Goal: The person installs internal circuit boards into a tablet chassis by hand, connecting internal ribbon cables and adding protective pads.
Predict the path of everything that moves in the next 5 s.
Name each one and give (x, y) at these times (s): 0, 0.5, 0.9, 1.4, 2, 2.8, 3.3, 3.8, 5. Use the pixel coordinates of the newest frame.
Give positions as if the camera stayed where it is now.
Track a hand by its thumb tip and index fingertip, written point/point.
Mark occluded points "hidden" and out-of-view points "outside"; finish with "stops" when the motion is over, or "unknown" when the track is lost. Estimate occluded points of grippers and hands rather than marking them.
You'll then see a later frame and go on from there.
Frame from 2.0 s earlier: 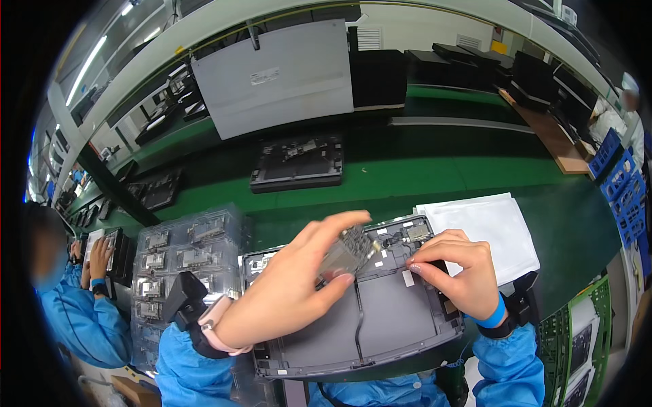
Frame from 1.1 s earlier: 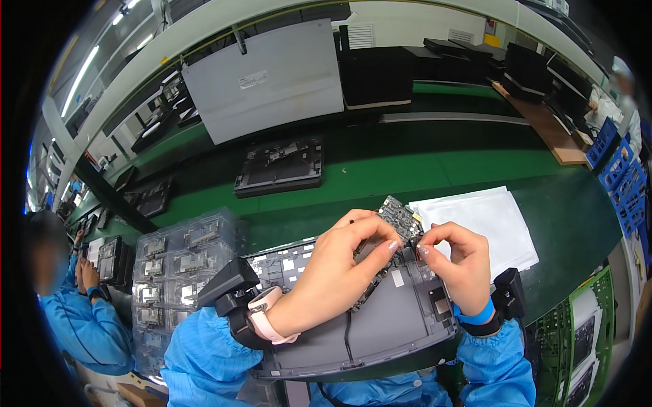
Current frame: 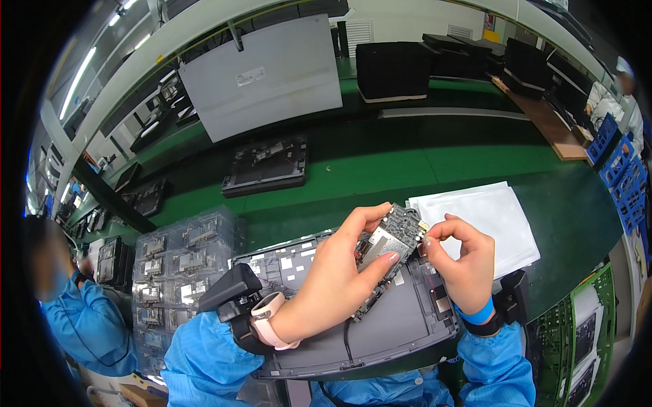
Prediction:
circuit board: (385, 249) (387, 248) (384, 250) (382, 248) (381, 252) (384, 248) (386, 248) (371, 246) (390, 133)
gray tablet chassis: (348, 304) (348, 304) (348, 304) (348, 304) (348, 304) (348, 304) (348, 304) (348, 304) (389, 154)
left hand: (393, 259)/(389, 207) (393, 255)/(393, 207) (389, 257)/(389, 207) (389, 260)/(384, 205) (387, 261)/(385, 211) (389, 262)/(386, 208) (395, 261)/(393, 207) (373, 247)/(383, 210) (253, 291)/(221, 235)

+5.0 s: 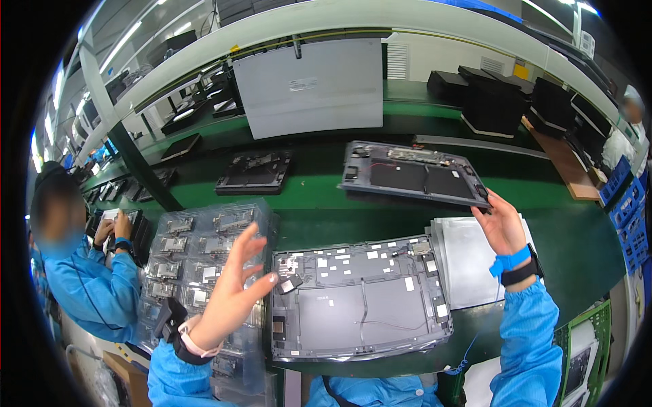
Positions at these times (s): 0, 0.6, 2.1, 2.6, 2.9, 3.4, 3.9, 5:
circuit board: (416, 157) (400, 154) (350, 163) stops
gray tablet chassis: (413, 175) (399, 169) (349, 179) stops
circuit board: (161, 290) (161, 290) (161, 290) (159, 297) (160, 291) (205, 231) (377, 285) (383, 319)
left hand: (273, 277)/(251, 222) (276, 304)/(270, 267) (167, 283)/(167, 271) (167, 305)/(164, 290) (160, 294)/(160, 279) (184, 260)/(174, 218) (367, 330)/(372, 282) (379, 343)/(382, 298)
right hand: (492, 197)/(482, 185) (443, 185)/(450, 181) (481, 297)/(486, 292) (485, 299)/(493, 295) (482, 305)/(489, 299) (445, 321)/(446, 312) (431, 324)/(433, 311) (422, 336)/(428, 328)

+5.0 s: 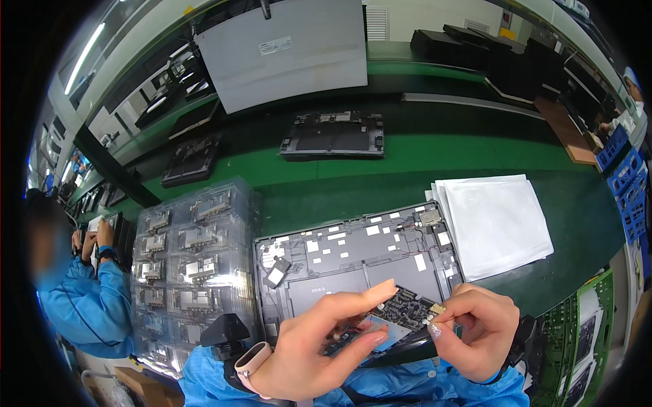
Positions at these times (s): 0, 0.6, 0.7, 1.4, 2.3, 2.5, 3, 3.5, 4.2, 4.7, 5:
circuit board: (385, 321) (384, 312) (379, 312) (381, 309) (339, 273) (353, 276) (310, 271) stops
stack of gray tablet chassis: (354, 280) (354, 280) (354, 280) (354, 280) (354, 280) (354, 280) (338, 248) (295, 246) hidden hidden hidden
left hand: (381, 341)/(380, 288) (380, 329)/(376, 276) (380, 332)/(376, 281) (381, 325)/(375, 274) (366, 278)/(384, 253) (368, 310)/(394, 285) (424, 318)/(432, 296) (413, 293)/(409, 274) (480, 97)/(477, 99) (480, 86)/(476, 90) (480, 79)/(475, 86)
right hand: (431, 328)/(438, 318) (431, 322)/(436, 311) (428, 321)/(433, 310) (428, 313)/(433, 306) outside unknown

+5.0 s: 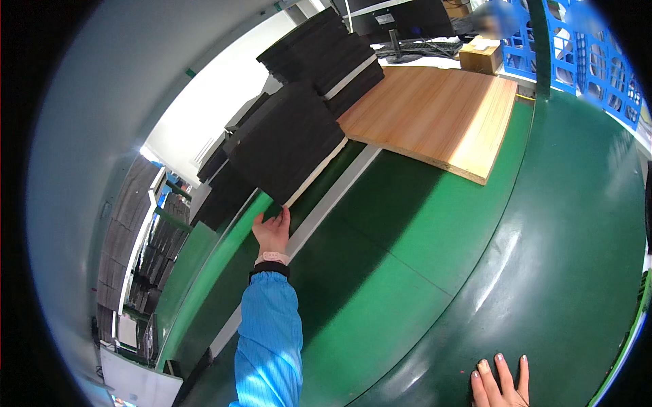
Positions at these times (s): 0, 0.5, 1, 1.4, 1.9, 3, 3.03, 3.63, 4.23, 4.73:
tall stack of black foam pads: (285, 144) (278, 153) (285, 222) (497, 316) (539, 339) hidden hidden hidden hidden hidden
left hand: (256, 210)/(269, 209) (276, 220)/(281, 214) (277, 297)/(278, 277) (343, 389)/(359, 343) outside/(239, 366) unknown
right hand: (481, 400)/(478, 373) (484, 398)/(483, 371) (483, 384)/(484, 359) unknown

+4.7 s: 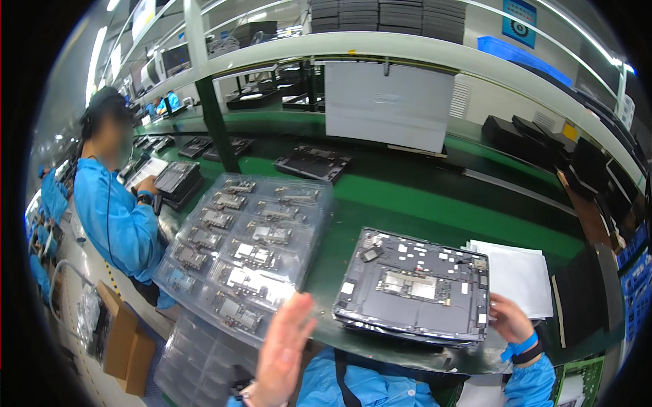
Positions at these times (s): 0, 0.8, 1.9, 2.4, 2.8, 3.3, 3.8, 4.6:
short stack of black foam pads: hidden (443, 163) hidden (476, 165) (532, 200) (623, 263) (611, 271) (609, 276)
left hand: (289, 349)/(293, 293) (407, 348)/(435, 328) (438, 330)/(445, 292) (429, 328)/(445, 300) (420, 314)/(447, 285) (400, 305)/(433, 279) (339, 347)/(338, 321) (217, 226)/(216, 216)
right hand: (494, 306)/(481, 296) (461, 164)/(462, 170) (454, 165)/(450, 167) (498, 182)/(501, 172) (578, 230)/(574, 226) (636, 300)/(633, 295) (618, 301)/(631, 291) (441, 275)/(442, 264)

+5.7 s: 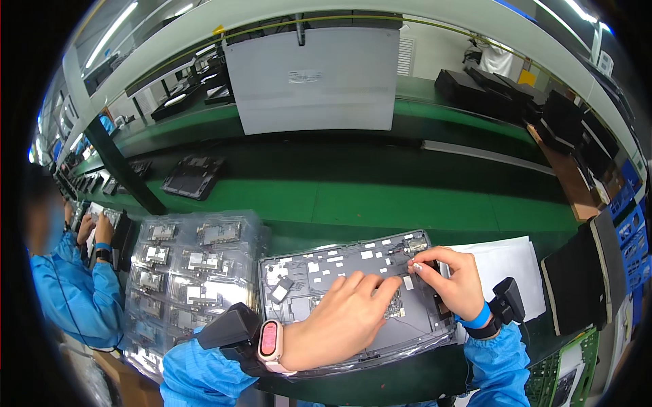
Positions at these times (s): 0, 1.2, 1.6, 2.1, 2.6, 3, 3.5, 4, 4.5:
circuit board: (375, 303) (381, 287) (393, 283) (398, 275) stops
left hand: (377, 323)/(398, 279) (401, 277)/(397, 272) (404, 273)/(403, 246) (404, 267)/(400, 241) (405, 266)/(402, 242) (406, 267)/(402, 244) (405, 266)/(402, 243) (407, 267)/(403, 243) (406, 270)/(408, 241)
right hand: (417, 268)/(414, 263) (412, 277)/(416, 277) (421, 271)/(423, 267) (426, 267)/(425, 263) (427, 268)/(426, 268) (427, 268)/(427, 270) (427, 267)/(427, 266) (428, 269)/(427, 268) (429, 275)/(428, 274)

